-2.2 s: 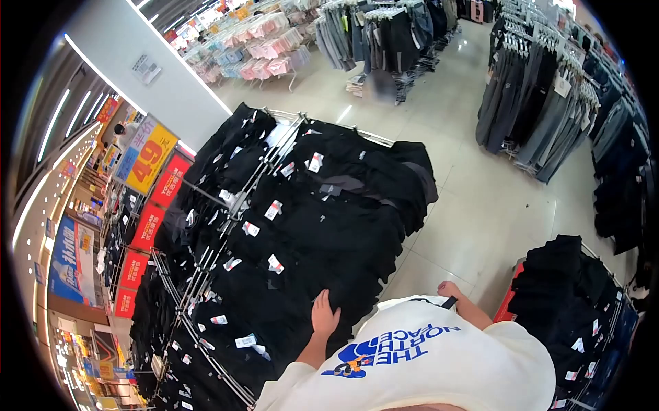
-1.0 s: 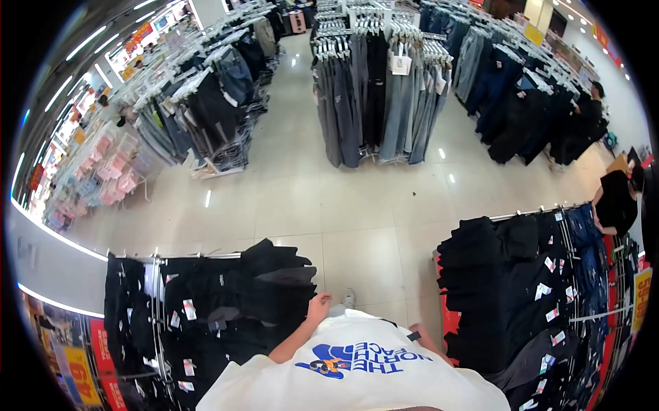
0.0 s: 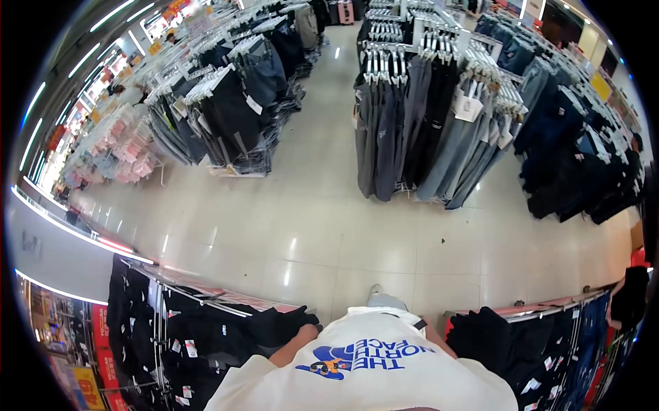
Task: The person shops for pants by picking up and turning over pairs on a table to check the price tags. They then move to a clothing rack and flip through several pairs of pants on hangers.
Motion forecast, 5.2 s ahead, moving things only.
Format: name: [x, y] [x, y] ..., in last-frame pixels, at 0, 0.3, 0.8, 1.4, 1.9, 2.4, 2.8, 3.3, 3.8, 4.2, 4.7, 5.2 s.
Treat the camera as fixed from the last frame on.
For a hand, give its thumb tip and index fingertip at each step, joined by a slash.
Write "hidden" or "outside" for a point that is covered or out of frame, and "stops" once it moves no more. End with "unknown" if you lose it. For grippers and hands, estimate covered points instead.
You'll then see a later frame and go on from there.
left hand: [318, 330]/[315, 332] [324, 287]/[324, 287] [305, 286]/[303, 290] [280, 185]/[282, 185] [277, 219]/[276, 223] [285, 128]/[285, 130] [276, 116]/[276, 119] [262, 65]/[252, 66] [258, 59]/[256, 64] [261, 61]/[262, 66] [259, 64]/[262, 71] [254, 65]/[259, 74]
right hand: [412, 322]/[413, 321] [423, 260]/[423, 259] [401, 257]/[399, 258] [371, 206]/[372, 205] [367, 187]/[367, 191] [346, 133]/[346, 134] [355, 136]/[354, 136] [338, 112]/[340, 114] [350, 97]/[349, 99] [333, 67]/[334, 68] [279, 41]/[278, 41] [257, 41]/[257, 38]

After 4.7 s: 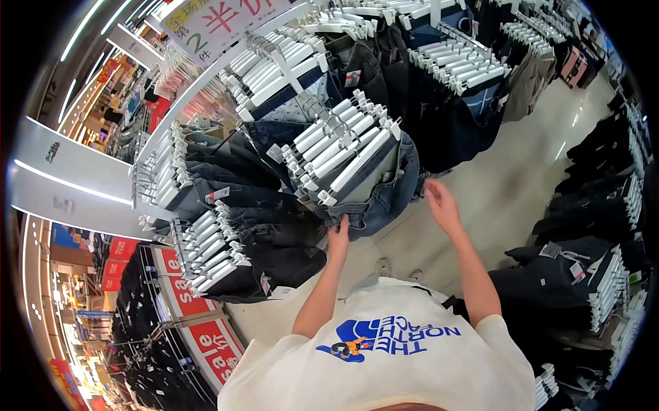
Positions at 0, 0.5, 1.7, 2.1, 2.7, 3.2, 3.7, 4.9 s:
blue denim shorts on white clip hanger: [381, 189] [373, 207] [367, 213] [369, 246] [369, 209] [362, 199] [373, 198] [379, 193]
left hand: [345, 215]/[347, 222] [334, 210]/[342, 216] [339, 243]/[350, 232] [365, 263]/[370, 255] [369, 253]/[360, 251] [334, 248]/[326, 244] [319, 157]/[318, 152] [322, 161]/[313, 139]
right hand: [425, 195]/[427, 184] [364, 173]/[370, 156] [374, 163]/[380, 146] [395, 210]/[391, 195] [377, 164]/[374, 149] [362, 150]/[359, 143] [360, 133]/[354, 126] [362, 130]/[345, 120]

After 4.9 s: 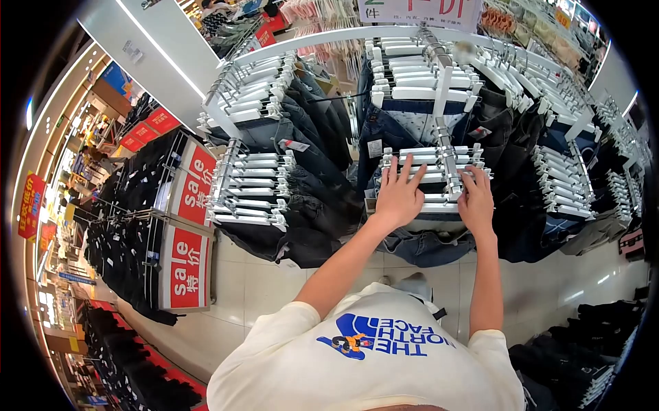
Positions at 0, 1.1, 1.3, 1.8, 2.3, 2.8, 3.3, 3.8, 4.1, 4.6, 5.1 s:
left hand: [417, 190]/[422, 165] [419, 197]/[421, 178] [418, 189]/[412, 160] [419, 190]/[413, 164] [421, 188]/[415, 163] [423, 188]/[420, 164] [436, 217]/[435, 197] [491, 295]/[502, 281] [497, 297]/[505, 290] [538, 279]/[544, 275] [539, 287]/[543, 285]
right hand: [467, 191]/[461, 172] [466, 190]/[460, 172] [463, 184]/[458, 158] [460, 183]/[457, 161] [457, 176]/[459, 157] [472, 186]/[476, 174] [472, 339]/[475, 334] [466, 367]/[464, 365] [470, 358]/[470, 357] [484, 358]/[483, 357] [502, 351]/[501, 351]

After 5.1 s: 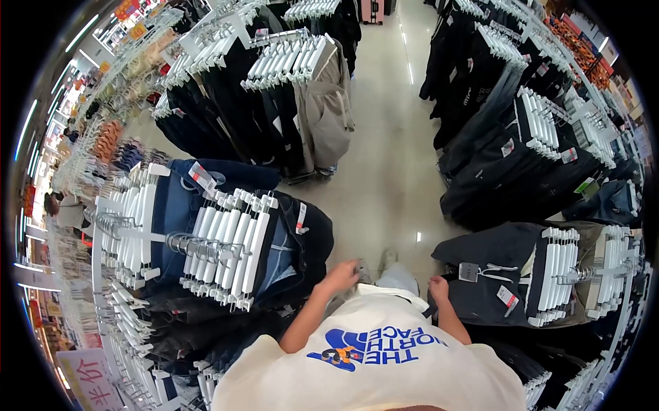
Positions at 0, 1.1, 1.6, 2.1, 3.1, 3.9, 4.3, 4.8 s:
beige drawstring pants on white clip hanger: [324, 113] [324, 113] [324, 113] [329, 84] [330, 95] [334, 88] [333, 82] [336, 80]
left hand: [356, 274]/[357, 260] [380, 173]/[378, 162] [351, 76]/[344, 59] [333, 53]/[322, 41] [321, 49]/[312, 52] [328, 45]/[320, 49] [329, 51]/[311, 45] [322, 45]/[313, 49]
right hand: [429, 282]/[430, 278] [403, 162]/[400, 159] [400, 137]/[396, 134] [385, 82]/[382, 81] [318, 37]/[311, 37] [327, 34]/[324, 37] [321, 34]/[314, 35] [324, 34]/[317, 36]

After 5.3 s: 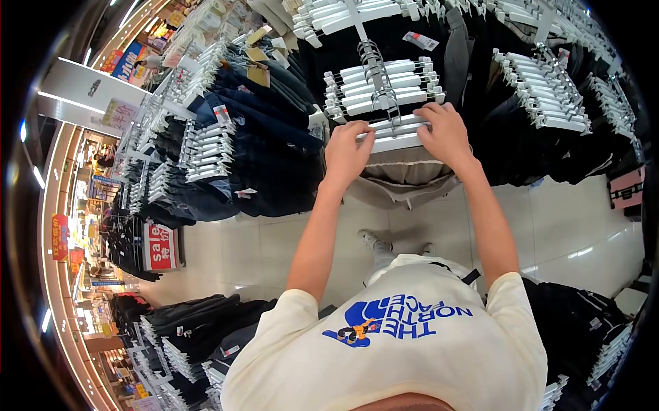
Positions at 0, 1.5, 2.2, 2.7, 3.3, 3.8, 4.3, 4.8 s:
left hand: [372, 136]/[370, 131] [373, 110]/[358, 87] [370, 104]/[356, 90] [371, 105]/[358, 84] [371, 106]/[357, 83] [365, 85]/[352, 68] stops
right hand: [426, 127]/[419, 112] [409, 97]/[406, 80] [402, 91]/[404, 77] [402, 92]/[401, 72] [399, 89]/[398, 69] [394, 82]/[390, 61] stops

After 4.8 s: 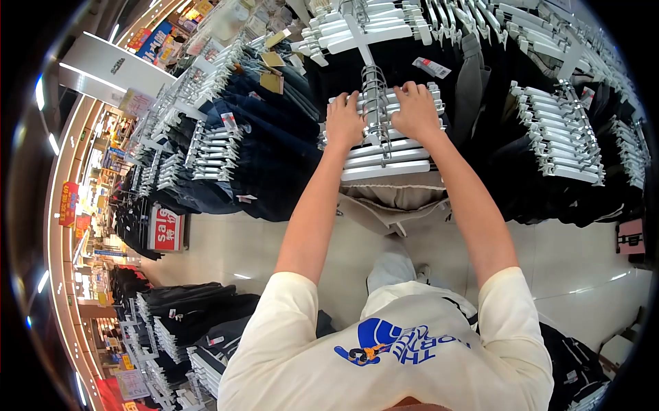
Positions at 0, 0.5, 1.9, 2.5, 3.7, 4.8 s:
left hand: [366, 111]/[356, 92] [366, 110]/[356, 93] [365, 112]/[357, 91] [362, 117]/[357, 91] [364, 124]/[359, 89] [350, 126]/[335, 114]
right hand: [400, 111]/[398, 88] [401, 111]/[398, 89] [401, 110]/[398, 90] [403, 111]/[400, 88] [406, 114]/[401, 90] [494, 156]/[489, 142]

